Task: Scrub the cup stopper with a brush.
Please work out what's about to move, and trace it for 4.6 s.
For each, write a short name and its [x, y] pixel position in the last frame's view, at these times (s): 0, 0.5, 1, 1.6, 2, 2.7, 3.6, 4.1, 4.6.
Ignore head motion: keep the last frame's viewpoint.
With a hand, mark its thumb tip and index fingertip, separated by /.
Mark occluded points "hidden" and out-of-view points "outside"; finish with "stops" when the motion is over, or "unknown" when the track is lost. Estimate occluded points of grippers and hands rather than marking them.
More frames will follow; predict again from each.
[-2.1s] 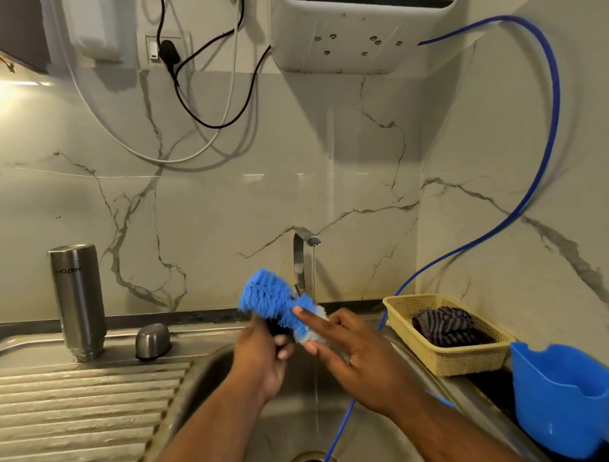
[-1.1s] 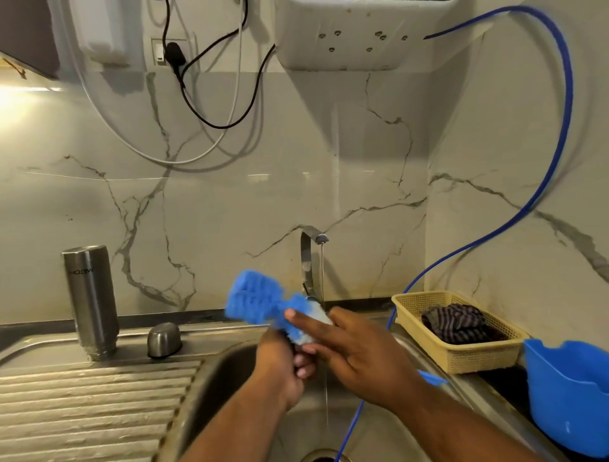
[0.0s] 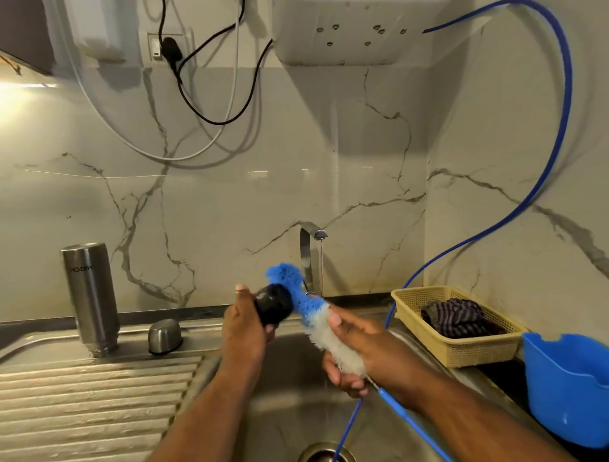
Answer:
black cup stopper: [272, 304] [294, 314] [289, 300] [270, 317] [279, 305] [286, 307] [265, 298] [276, 346] [260, 336]
blue and white bottle brush: [324, 327] [327, 314] [336, 312] [328, 330] [334, 317] [337, 319] [336, 327] [316, 327] [318, 329]
left hand: [243, 286]/[277, 306] [272, 290]/[291, 316] [276, 291]/[287, 299] [268, 299]/[286, 293] [262, 294]/[283, 292] [269, 294]/[287, 285] [262, 310]/[278, 303] [268, 312]/[287, 320] [256, 304]/[268, 321]
right hand: [328, 315]/[307, 310] [327, 319]/[318, 283] [337, 318]/[329, 281] [331, 332]/[317, 298] [335, 325]/[323, 289] [340, 325]/[325, 295] [337, 335]/[332, 289] [322, 344]/[303, 305] [321, 344]/[307, 306]

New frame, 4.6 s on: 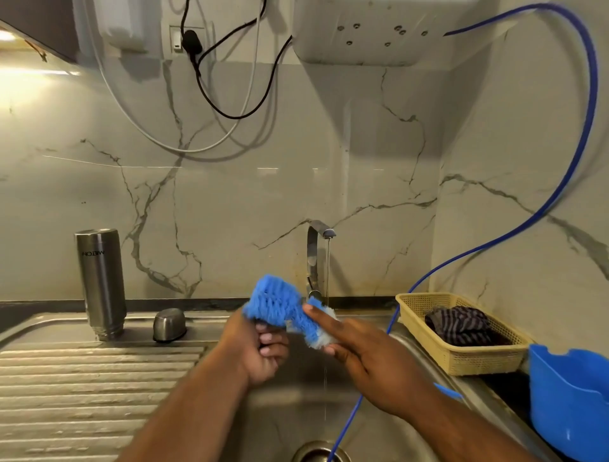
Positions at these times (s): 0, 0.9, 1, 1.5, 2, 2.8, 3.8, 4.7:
black cup stopper: [264, 331] [276, 307] [302, 310] [328, 333] [312, 317] [299, 312] [319, 285] [313, 306]
blue and white bottle brush: [322, 327] [323, 323] [329, 311] [345, 313] [343, 319] [337, 324] [339, 324] [341, 314]
left hand: [261, 299]/[273, 316] [266, 289]/[288, 297] [294, 295]/[303, 303] [337, 348]/[336, 318] [314, 330]/[319, 300] [304, 323]/[302, 293] [315, 301]/[307, 283] [307, 309]/[307, 300]
right hand: [323, 343]/[313, 303] [325, 330]/[322, 285] [327, 322]/[328, 279] [344, 318]/[346, 278] [342, 322]/[342, 284] [335, 327]/[334, 288] [339, 312]/[324, 307] [336, 313]/[329, 297]

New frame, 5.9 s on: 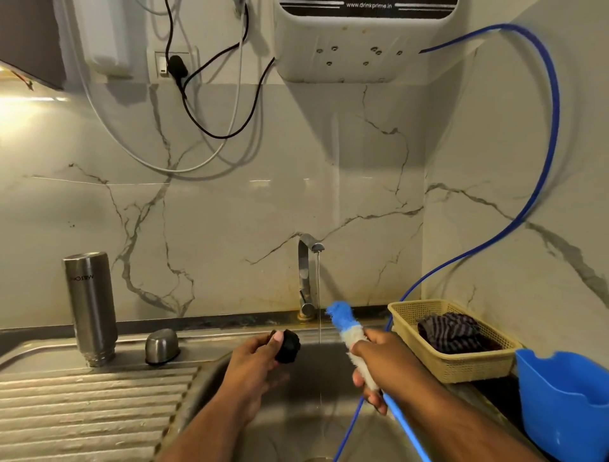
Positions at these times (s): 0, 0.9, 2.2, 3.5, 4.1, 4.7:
black cup stopper: [286, 347] [311, 331] [246, 345] [256, 341] [248, 343] [263, 342]
blue and white bottle brush: [355, 341] [368, 310] [296, 352] [301, 347] [308, 347] [318, 340]
left hand: [281, 338]/[283, 338] [327, 336]/[310, 327] [232, 318]/[258, 329] [242, 321]/[269, 331] [237, 319]/[260, 327] [247, 317]/[272, 330]
right hand: [357, 346]/[345, 336] [364, 308]/[375, 277] [302, 352]/[291, 315] [306, 345]/[305, 301] [305, 356]/[306, 310] [309, 349]/[315, 306]

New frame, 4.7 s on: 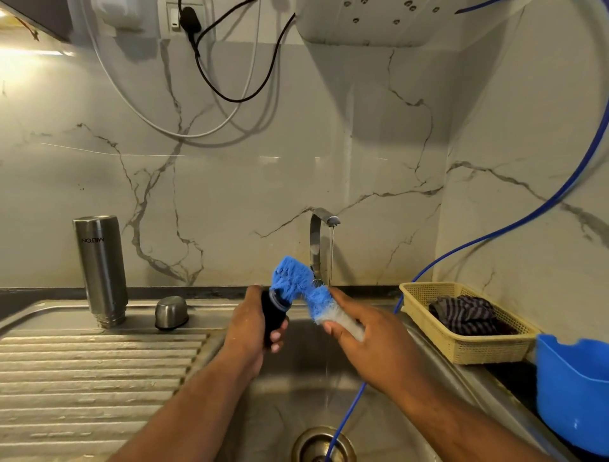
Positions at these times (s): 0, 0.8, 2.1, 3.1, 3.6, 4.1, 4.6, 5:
black cup stopper: [274, 312] [266, 303] [289, 315] [291, 294] [289, 295] [280, 301] [275, 306] [270, 294]
blue and white bottle brush: [332, 313] [332, 320] [314, 311] [336, 307] [329, 307] [327, 314] [321, 316] [340, 304]
left hand: [259, 288]/[284, 301] [245, 285]/[276, 299] [267, 294]/[297, 311] [304, 288]/[302, 288] [310, 301]/[291, 279] [296, 294]/[296, 294] [260, 291]/[280, 287] [253, 286]/[283, 289]
right hand: [323, 322]/[330, 279] [327, 330]/[332, 289] [315, 317]/[311, 273] [330, 314]/[335, 270] [326, 316]/[328, 273] [324, 320]/[321, 278] [326, 324]/[315, 288] [332, 312]/[339, 277]

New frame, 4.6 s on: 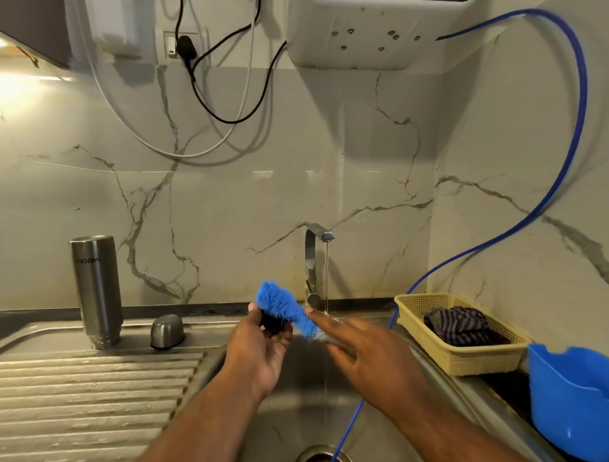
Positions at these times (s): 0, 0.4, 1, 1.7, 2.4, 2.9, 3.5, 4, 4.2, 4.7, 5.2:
black cup stopper: [272, 322] [267, 310] [255, 305] [262, 300] [297, 306] [272, 296] [283, 313] [278, 315] [290, 315] [325, 328] [379, 376]
blue and white bottle brush: [318, 331] [336, 318] [327, 335] [328, 328] [332, 324] [330, 333] [336, 321] [336, 328] [345, 322] [453, 265] outside
left hand: [257, 307]/[276, 303] [250, 302]/[279, 304] [240, 298]/[267, 303] [238, 287]/[267, 291] [279, 292]/[295, 298] [258, 286]/[275, 289] [263, 294]/[289, 302] [261, 297]/[285, 303] [278, 301]/[290, 306] [337, 332]/[318, 310] [399, 370]/[371, 359]
right hand: [323, 339]/[311, 303] [328, 327]/[334, 292] [317, 339]/[321, 305] [321, 333]/[325, 296] [323, 325]/[328, 299] [324, 335]/[324, 310] [325, 326]/[334, 292] [326, 333]/[332, 297] [336, 327]/[343, 290] [460, 260]/[412, 236] outside

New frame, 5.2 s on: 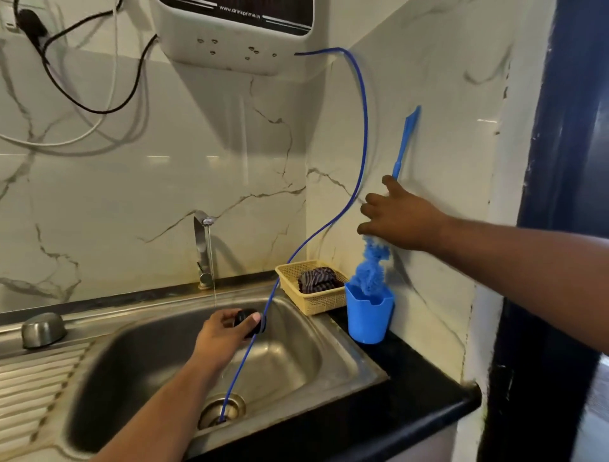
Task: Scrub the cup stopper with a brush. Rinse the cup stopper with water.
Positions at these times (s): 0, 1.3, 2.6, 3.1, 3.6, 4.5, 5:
black cup stopper: [248, 322] [222, 306] [211, 304] [201, 298] [206, 298] [208, 297] [208, 316]
blue and white bottle brush: [383, 224] [361, 259] stops
left hand: [260, 314]/[244, 313] [235, 307]/[219, 299] [199, 298]/[201, 291] [204, 301]/[199, 285] [203, 296]/[198, 283] [188, 291]/[208, 303] [191, 311]/[196, 311]
right hand: [417, 225]/[392, 230] [286, 258]/[262, 240] [219, 293]/[210, 304] [206, 289]/[202, 300] [214, 289]/[210, 297] [196, 297]/[207, 284] [203, 322]/[207, 303]

